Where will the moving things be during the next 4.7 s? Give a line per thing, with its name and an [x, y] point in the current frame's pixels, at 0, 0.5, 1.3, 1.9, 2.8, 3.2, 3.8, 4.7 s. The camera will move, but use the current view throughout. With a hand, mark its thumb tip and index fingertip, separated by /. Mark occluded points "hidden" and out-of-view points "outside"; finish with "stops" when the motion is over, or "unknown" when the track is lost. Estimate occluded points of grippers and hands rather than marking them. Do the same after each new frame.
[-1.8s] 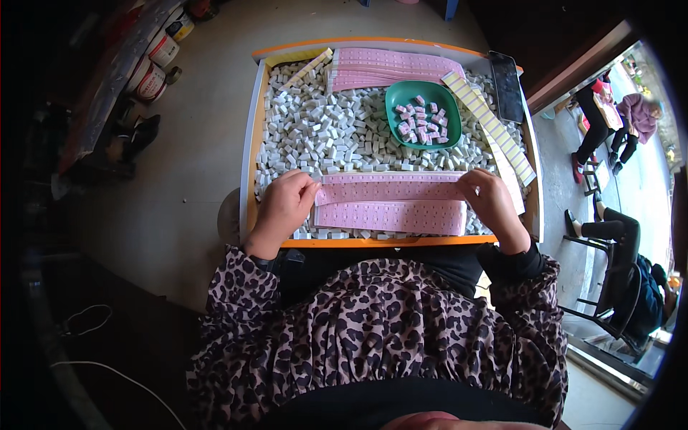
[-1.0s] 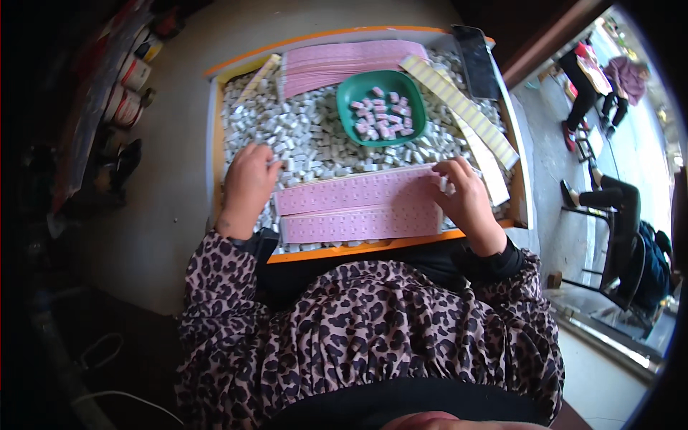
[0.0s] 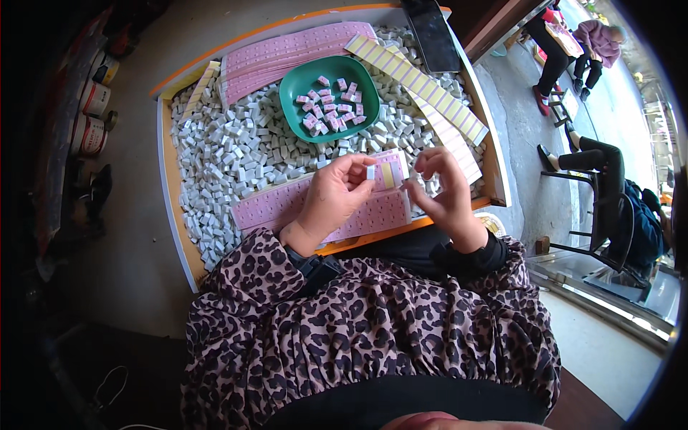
pink label strip: [312, 190] [312, 190] [312, 190] [312, 190] [312, 190] [312, 190] [295, 194] [266, 206]
small white block: [371, 173] [360, 176] [356, 177] [326, 179] hidden hidden hidden hidden
small pink label: hidden [373, 178] [357, 177] [326, 179] hidden hidden hidden hidden
left hand: [373, 183]/[376, 164] [359, 187]/[363, 161] [350, 185]/[358, 156] [339, 178]/[341, 139] [286, 170]/[280, 167] [296, 163]/[290, 159] [356, 180]/[362, 168] [338, 175]/[338, 168]
right hand: [406, 183]/[416, 175] [370, 182]/[395, 173] [354, 187]/[372, 171] [366, 182]/[368, 159] [384, 177]/[387, 162] [392, 177]/[393, 163] [381, 182]/[377, 168] [350, 187]/[370, 141]

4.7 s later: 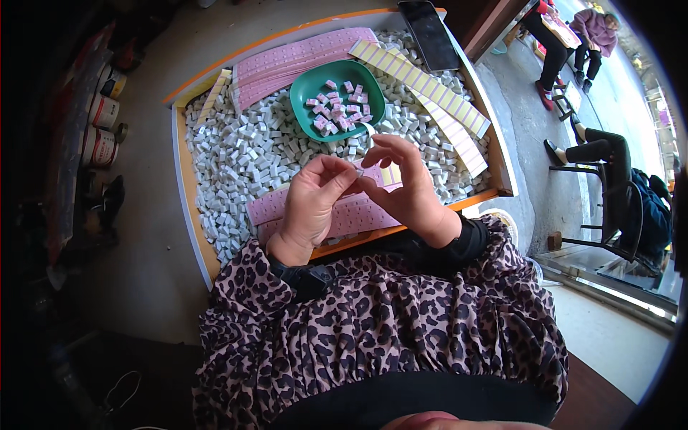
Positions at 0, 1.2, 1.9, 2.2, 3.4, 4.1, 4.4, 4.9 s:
small white block: [358, 172] [345, 169] [347, 186] [337, 182] [328, 100] hidden hidden hidden
small pink label: [363, 172] [349, 168] [347, 186] [337, 182] hidden hidden hidden hidden
left hand: [348, 171]/[348, 164] [340, 178]/[341, 163] [338, 191]/[346, 163] [339, 188]/[343, 158] [328, 106]/[321, 102] [323, 135]/[331, 123] [337, 130]/[348, 120] [300, 128]/[307, 118]
right hand: [360, 182]/[376, 137] [350, 180]/[371, 174] [345, 197]/[359, 183] [350, 197]/[353, 181] [388, 178]/[391, 168] [389, 180]/[391, 173] [394, 178]/[397, 170] [400, 177]/[402, 170]

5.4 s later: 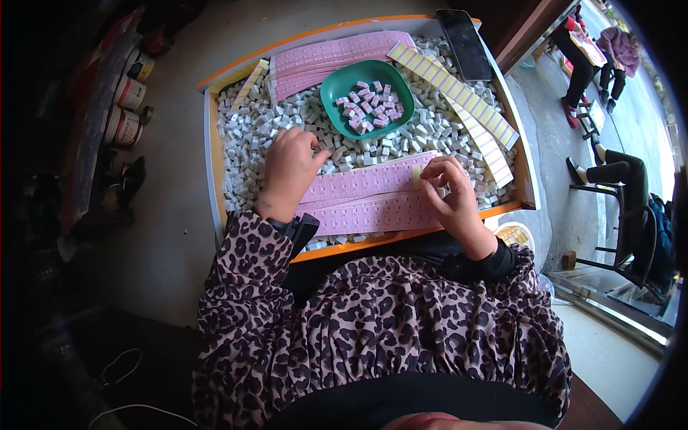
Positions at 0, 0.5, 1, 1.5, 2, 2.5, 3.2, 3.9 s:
pink label strip: [363, 181] [363, 181] [387, 174] [300, 192] stops
small white block: hidden [341, 153] [382, 172] [386, 168] [363, 166] stops
small pink label: hidden hidden hidden [395, 167] [391, 162] [370, 168] [370, 169] [364, 169]
left hand: [319, 149]/[313, 146] [349, 159]/[347, 154] [380, 171]/[381, 169] [376, 167]/[388, 159] [363, 169]/[366, 157] [360, 169]/[368, 153] [362, 175]/[369, 157] [364, 173]/[368, 153]

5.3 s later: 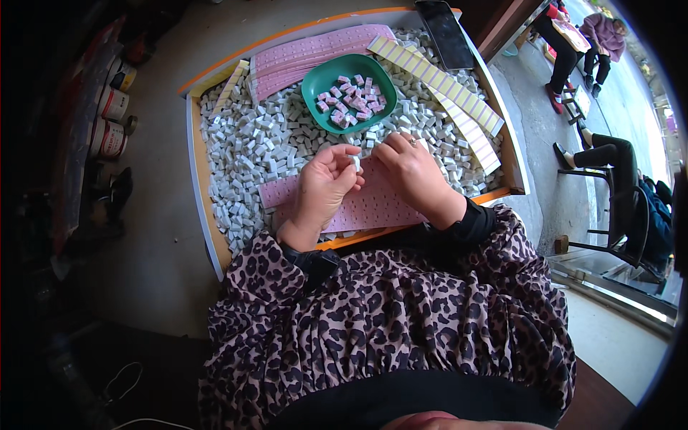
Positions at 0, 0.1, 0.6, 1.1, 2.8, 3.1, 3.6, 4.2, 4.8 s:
pink label strip: [365, 171] [363, 172] [367, 171] [367, 170] [342, 178] stops
left hand: [354, 166]/[357, 152] [354, 166]/[358, 153] [356, 167]/[360, 154] [357, 168]/[361, 154] [352, 175]/[357, 147] [357, 178]/[358, 143] [348, 179]/[356, 165] [348, 114]/[340, 96] [313, 176]/[310, 166]
right hand: [382, 165]/[378, 155] [384, 170]/[378, 158] [384, 180]/[375, 160] [388, 180]/[379, 160] [358, 176]/[375, 167] [357, 182]/[369, 170] [358, 181]/[366, 167] [398, 176]/[399, 154] [616, 232]/[628, 235]

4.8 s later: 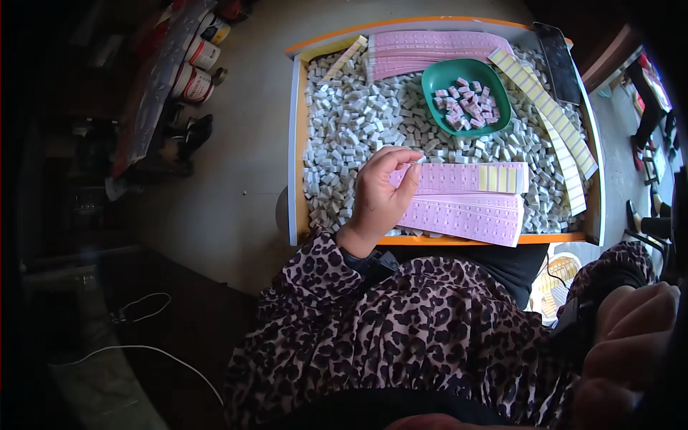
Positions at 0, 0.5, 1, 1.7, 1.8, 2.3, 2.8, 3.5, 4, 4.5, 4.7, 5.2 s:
pink label strip: [443, 178] [443, 178] [443, 178] [443, 178] [443, 178] [451, 179] [389, 175] stops
small white block: hidden hidden hidden hidden hidden [444, 167] [448, 171] [450, 173] [454, 173] [454, 164] [460, 116] hidden
left hand: [416, 168]/[415, 156] [407, 169]/[407, 162] [397, 150]/[395, 147] [424, 142]/[420, 136] [429, 147]/[426, 140] [445, 169]/[451, 157] [445, 172]/[453, 160] [448, 177]/[458, 165] [449, 179]/[461, 149] [451, 169]/[456, 154] [458, 124]/[459, 110] [429, 148]/[428, 143]

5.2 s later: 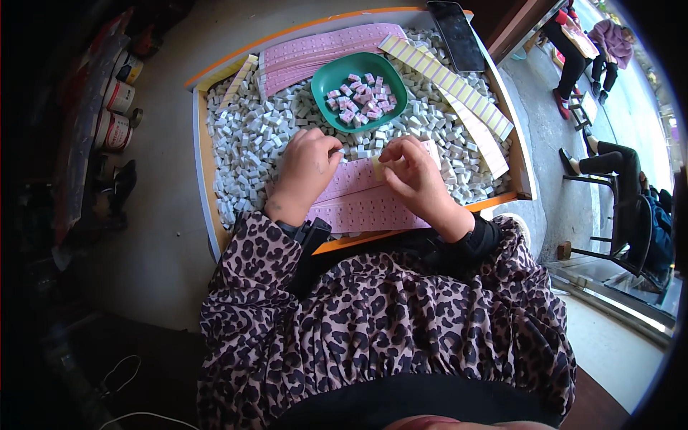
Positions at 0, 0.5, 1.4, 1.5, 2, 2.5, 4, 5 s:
small white block: hidden hidden [347, 168] [352, 169] [354, 169] [355, 185] hidden hidden
small white block: hidden hidden hidden hidden hidden hidden [326, 159] [341, 167]
small pink label: hidden hidden [374, 162] [362, 166] [357, 168] [355, 185] hidden hidden
left hand: [335, 151]/[333, 146] [347, 162]/[347, 167] [350, 173]/[352, 153] [353, 175]/[357, 155] [351, 177]/[357, 159] [349, 185]/[360, 152] [337, 156]/[336, 148] [343, 173]/[343, 158]
right hand: [387, 166]/[387, 157] [368, 172]/[367, 161] [377, 172]/[393, 164] [369, 173]/[387, 166] [361, 180]/[380, 171] [355, 190]/[373, 178] [367, 177]/[364, 165] [366, 181]/[355, 166]

